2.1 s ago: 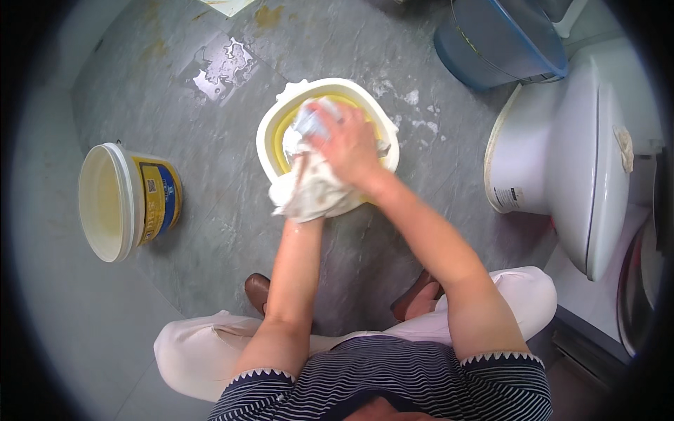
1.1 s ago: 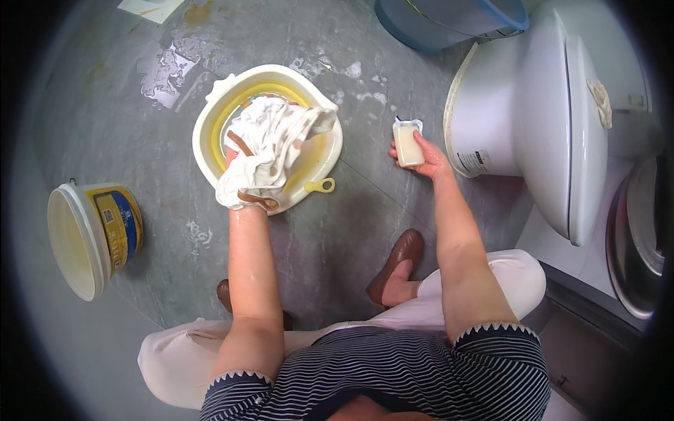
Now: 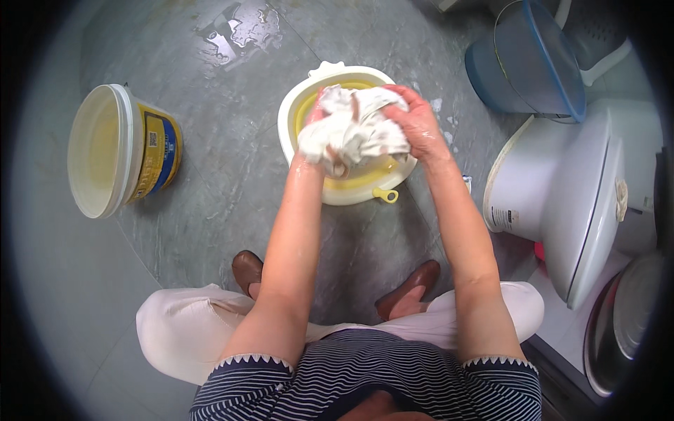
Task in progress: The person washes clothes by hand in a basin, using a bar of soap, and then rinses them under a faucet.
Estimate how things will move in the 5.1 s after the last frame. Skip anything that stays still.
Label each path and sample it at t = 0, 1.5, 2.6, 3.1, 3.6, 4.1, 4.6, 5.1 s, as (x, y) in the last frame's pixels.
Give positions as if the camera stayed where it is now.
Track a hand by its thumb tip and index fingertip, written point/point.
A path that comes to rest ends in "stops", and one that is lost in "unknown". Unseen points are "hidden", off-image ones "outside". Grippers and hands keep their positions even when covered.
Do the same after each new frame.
white garment with brown trim: (353, 128) (371, 142) (379, 100) (355, 140) (375, 153) (409, 123) (372, 97) (322, 133)
left hand: (330, 90)/(365, 91) (344, 101)/(356, 99) (367, 67)/(367, 56) (330, 82)/(348, 82) (367, 106)/(380, 105) (399, 116)/(399, 99) (333, 63)/(358, 70) (337, 91)/(348, 101)
right hand: (389, 109)/(387, 91) (362, 104)/(358, 108) (405, 145)/(381, 108) (356, 109)/(347, 86) (379, 102)/(376, 107) (403, 98)/(392, 80) (391, 92)/(375, 74) (363, 88)/(361, 98)

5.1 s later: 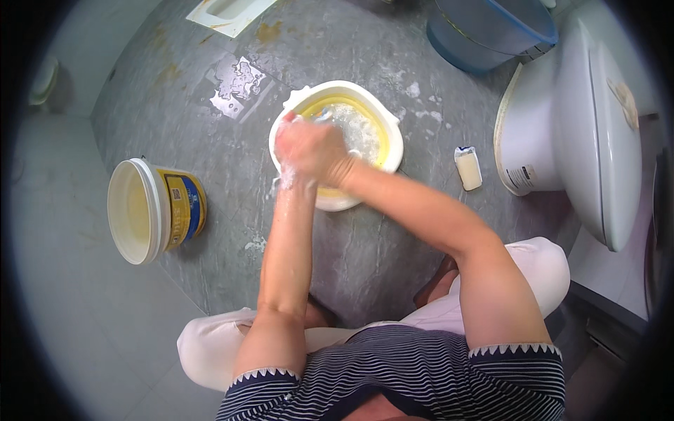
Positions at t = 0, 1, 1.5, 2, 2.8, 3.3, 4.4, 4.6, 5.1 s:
white garment with brown trim: (300, 153) (316, 136) (317, 149) (330, 165) (318, 144) (346, 158) (328, 152) (343, 161) (337, 135)
left hand: (302, 114)/(312, 119) (279, 100)/(292, 97) (311, 131)/(325, 122) (324, 129)/(331, 126) (303, 115)/(308, 108) (328, 123)/(339, 118) (328, 134)/(338, 131) (333, 140)/(343, 138) (331, 139)/(324, 121)
right hand: (317, 104)/(322, 113) (353, 169)/(363, 151) (316, 137)/(317, 134) (316, 136)/(323, 139) (317, 137)/(315, 127) (342, 117)/(347, 123) (321, 145)/(320, 136) (327, 146)/(333, 143) (347, 144)/(347, 119)

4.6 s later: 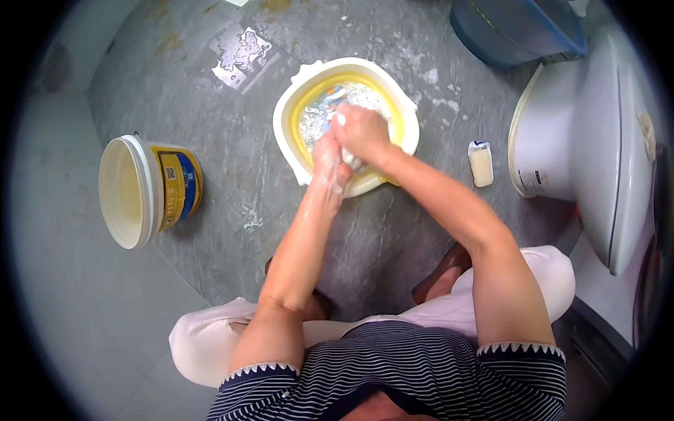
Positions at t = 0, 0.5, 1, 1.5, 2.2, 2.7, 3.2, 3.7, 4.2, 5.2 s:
white garment with brown trim: (348, 147) (342, 118) (343, 133) (341, 110) (341, 119) (335, 118) (324, 127) (338, 117) (334, 118) (329, 137)
left hand: (337, 124)/(349, 122) (335, 122)/(329, 103) (316, 118)/(323, 115) (342, 126)/(327, 119) (338, 138)/(326, 119) (318, 117)/(322, 111) (307, 109)/(323, 107) (341, 142)/(331, 114) (319, 112)/(320, 97) (329, 117)/(323, 116)
right hand: (332, 130)/(338, 128) (352, 128)/(354, 101) (300, 155)/(303, 148) (352, 126)/(352, 115) (350, 130)/(353, 113) (342, 105)/(344, 94) (308, 163)/(295, 150) (359, 128)/(352, 113) (361, 129)/(351, 120) (344, 123)/(351, 106)

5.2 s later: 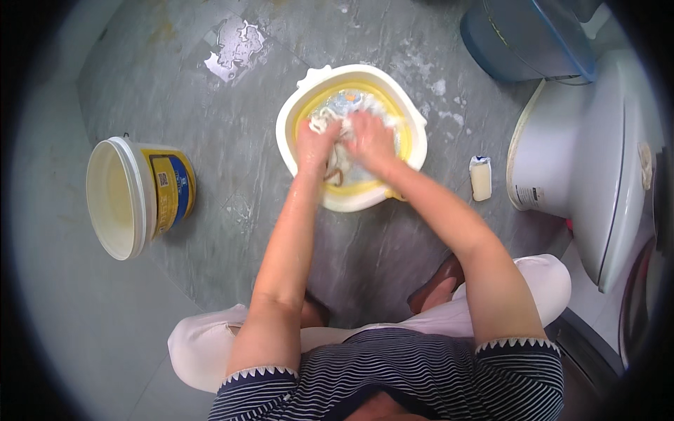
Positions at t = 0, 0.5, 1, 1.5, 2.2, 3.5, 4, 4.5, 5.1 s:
white garment with brown trim: (337, 142) (363, 161) (350, 134) (358, 144) (336, 131) (389, 146) (379, 138) (414, 153) (382, 148)
left hand: (339, 121)/(332, 119) (348, 128)/(354, 128) (344, 131)/(332, 117) (353, 134)/(356, 121) (329, 118)/(335, 106) (353, 114)/(382, 98) (399, 152)/(389, 140) (400, 118)/(448, 130) (401, 159)/(394, 148)
right hand: (354, 128)/(361, 112) (345, 127)/(347, 128) (353, 137)/(356, 125) (370, 130)/(368, 114) (357, 126)/(341, 103) (410, 89)/(364, 83) (369, 101)/(366, 106) (433, 102)/(397, 67) (369, 113)/(370, 108)

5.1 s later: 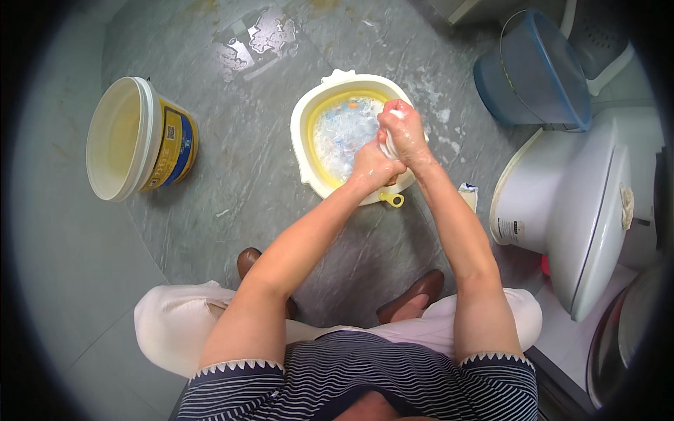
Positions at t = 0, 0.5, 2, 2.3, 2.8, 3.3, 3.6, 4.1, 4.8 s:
white garment with brown trim: (392, 142) (468, 95) (626, 225) stops
light blue patterned garment: (348, 132) (348, 132) (337, 149) (371, 141) (395, 137) (410, 112) (433, 96) (424, 112) (456, 92)
left hand: (401, 166)/(396, 156) (395, 63)/(404, 66) (351, 120)/(359, 125) (376, 117)/(376, 125) (422, 101)/(425, 103) (385, 61)/(396, 66) (387, 64)/(403, 68) (424, 112)/(427, 108) (418, 81)/(423, 51)
right hand: (381, 118)/(384, 114) (453, 90)/(439, 83) (341, 150)/(340, 141) (387, 147)/(383, 133) (401, 137)/(396, 126) (455, 94)/(460, 88) (483, 66)/(491, 60) (429, 123)/(421, 101) (499, 54)/(487, 50)

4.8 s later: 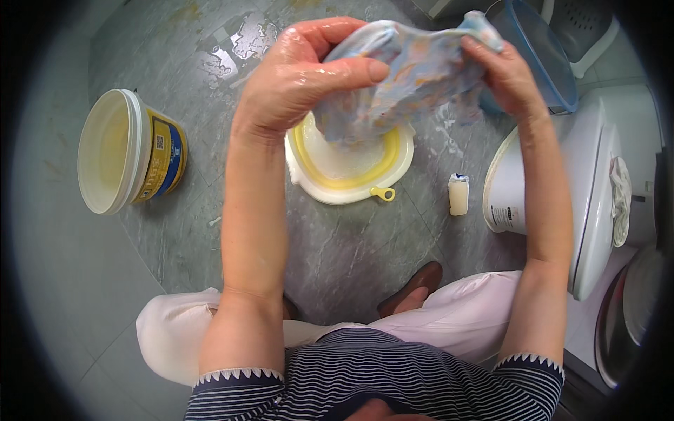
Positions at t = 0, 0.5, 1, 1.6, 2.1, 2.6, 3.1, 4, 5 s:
light blue patterned garment: (405, 76) (370, 113) (316, 163) (329, 155) (322, 162) (309, 163) (313, 166) (298, 177) (317, 177)
bar of soap in wrapper: (458, 195) (458, 195) (458, 195) (457, 189) (402, 127) (294, 160) (347, 92) (301, 125) (315, 118)
left hand: (382, 73)/(386, 43) (368, 92)/(370, 89) (308, 117)/(339, 106) (325, 100)/(363, 96) (321, 112)/(363, 110) (330, 118)/(343, 114) (301, 117)/(341, 111) (332, 144)/(330, 123) (321, 127)/(339, 116)
right hand: (469, 38)/(457, 36) (386, 91)/(376, 85) (378, 170)/(362, 144) (448, 205)/(470, 183) (412, 144)/(395, 127) (295, 172)/(297, 141) (338, 105)/(347, 86) (301, 137)/(313, 110) (311, 135)/(320, 108)

